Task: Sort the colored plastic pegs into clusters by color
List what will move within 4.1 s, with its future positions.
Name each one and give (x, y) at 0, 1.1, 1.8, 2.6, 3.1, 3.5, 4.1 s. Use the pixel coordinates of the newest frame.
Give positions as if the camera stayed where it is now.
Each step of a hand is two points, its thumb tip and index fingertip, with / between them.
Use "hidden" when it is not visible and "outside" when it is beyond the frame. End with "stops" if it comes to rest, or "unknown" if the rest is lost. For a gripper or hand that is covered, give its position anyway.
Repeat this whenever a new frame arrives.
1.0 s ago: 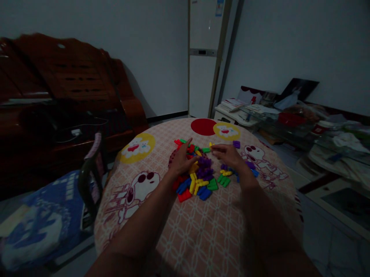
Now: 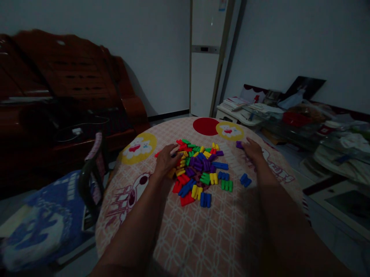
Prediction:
pile of colored plastic pegs: (199, 171) (193, 176) stops
purple plastic peg: (239, 145) hidden (210, 165) (232, 151) (234, 152) (234, 152) hidden
left hand: (181, 153)/(178, 146) (161, 151)/(160, 147) (174, 153)/(176, 152) stops

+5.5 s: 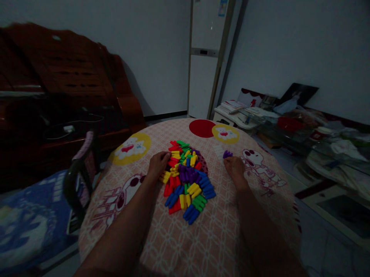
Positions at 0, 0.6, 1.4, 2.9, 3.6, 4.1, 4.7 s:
purple plastic peg: hidden (192, 169) (233, 152) hidden hidden hidden hidden
purple plastic peg: hidden hidden hidden hidden (208, 158) (236, 157) (233, 157)
right hand: (226, 161)/(223, 163) (197, 175)/(194, 172) (236, 153)/(236, 152) (218, 155)/(215, 156) (207, 157)/(208, 161) (238, 160)/(234, 157) (237, 158)/(234, 154)

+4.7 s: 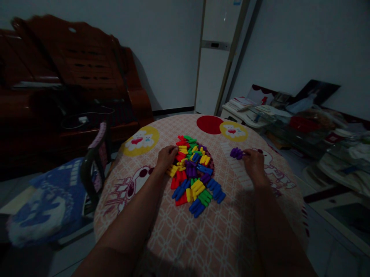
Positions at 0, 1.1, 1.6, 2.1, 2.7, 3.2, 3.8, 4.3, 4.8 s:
purple plastic peg: hidden (243, 148) (244, 157) (244, 156) (244, 157) hidden hidden hidden hidden
purple plastic peg: hidden hidden hidden hidden (192, 167) (215, 157) (236, 156) (236, 156) hidden
right hand: (245, 157)/(241, 152) (242, 147)/(243, 150) (247, 154)/(245, 157) (246, 149)/(244, 149) (194, 175)/(191, 166) (216, 158)/(215, 159) (235, 160)/(238, 156) (238, 159)/(241, 154) (195, 169)/(190, 168)

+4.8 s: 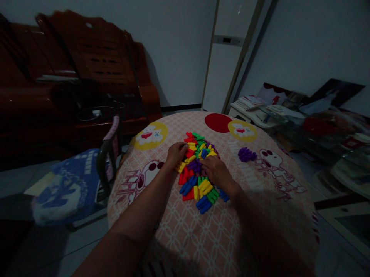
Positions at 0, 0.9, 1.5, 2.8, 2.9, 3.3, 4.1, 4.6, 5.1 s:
purple plastic peg: (198, 164) (247, 149) (253, 167) (250, 157) hidden hidden hidden hidden hidden
purple plastic peg: hidden hidden hidden hidden hidden (193, 165) (250, 158) (248, 159) hidden
right hand: (203, 166)/(198, 165) (247, 152)/(247, 146) (256, 171)/(252, 169) (250, 154)/(249, 156) (235, 156)/(233, 158) (195, 169)/(192, 166) (251, 159)/(249, 158) (251, 161)/(250, 159) (200, 167)/(195, 164)

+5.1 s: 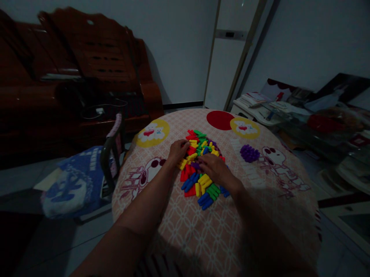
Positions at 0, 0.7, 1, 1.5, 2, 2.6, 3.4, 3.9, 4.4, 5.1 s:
purple plastic peg: (196, 165) (235, 155) (264, 159) (256, 160) (258, 159) (253, 159) hidden hidden hidden hidden
purple plastic peg: hidden hidden hidden hidden hidden hidden (212, 142) (228, 143) (260, 160) (259, 158)
right hand: (202, 164)/(197, 161) (233, 156)/(229, 156) (262, 153)/(260, 152) (258, 158)/(256, 157) (262, 160)/(257, 156) (258, 158)/(255, 158) (214, 142)/(211, 141) (225, 145)/(224, 141) (261, 156)/(260, 160) (262, 148)/(259, 153)

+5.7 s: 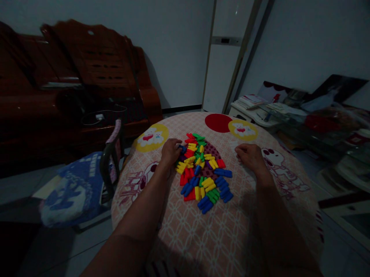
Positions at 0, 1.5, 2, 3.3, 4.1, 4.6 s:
purple plastic peg: hidden (219, 148) (261, 151) hidden hidden hidden
purple plastic peg: hidden hidden hidden hidden (223, 150) (266, 151)
left hand: (181, 149)/(184, 144) (201, 151)/(201, 148) (189, 146)/(190, 144) (178, 143)/(178, 141) stops
right hand: (236, 149)/(235, 154) (225, 148)/(223, 148) (265, 150)/(263, 150) (221, 160)/(218, 162) (225, 154)/(225, 154) (267, 152)/(267, 152)

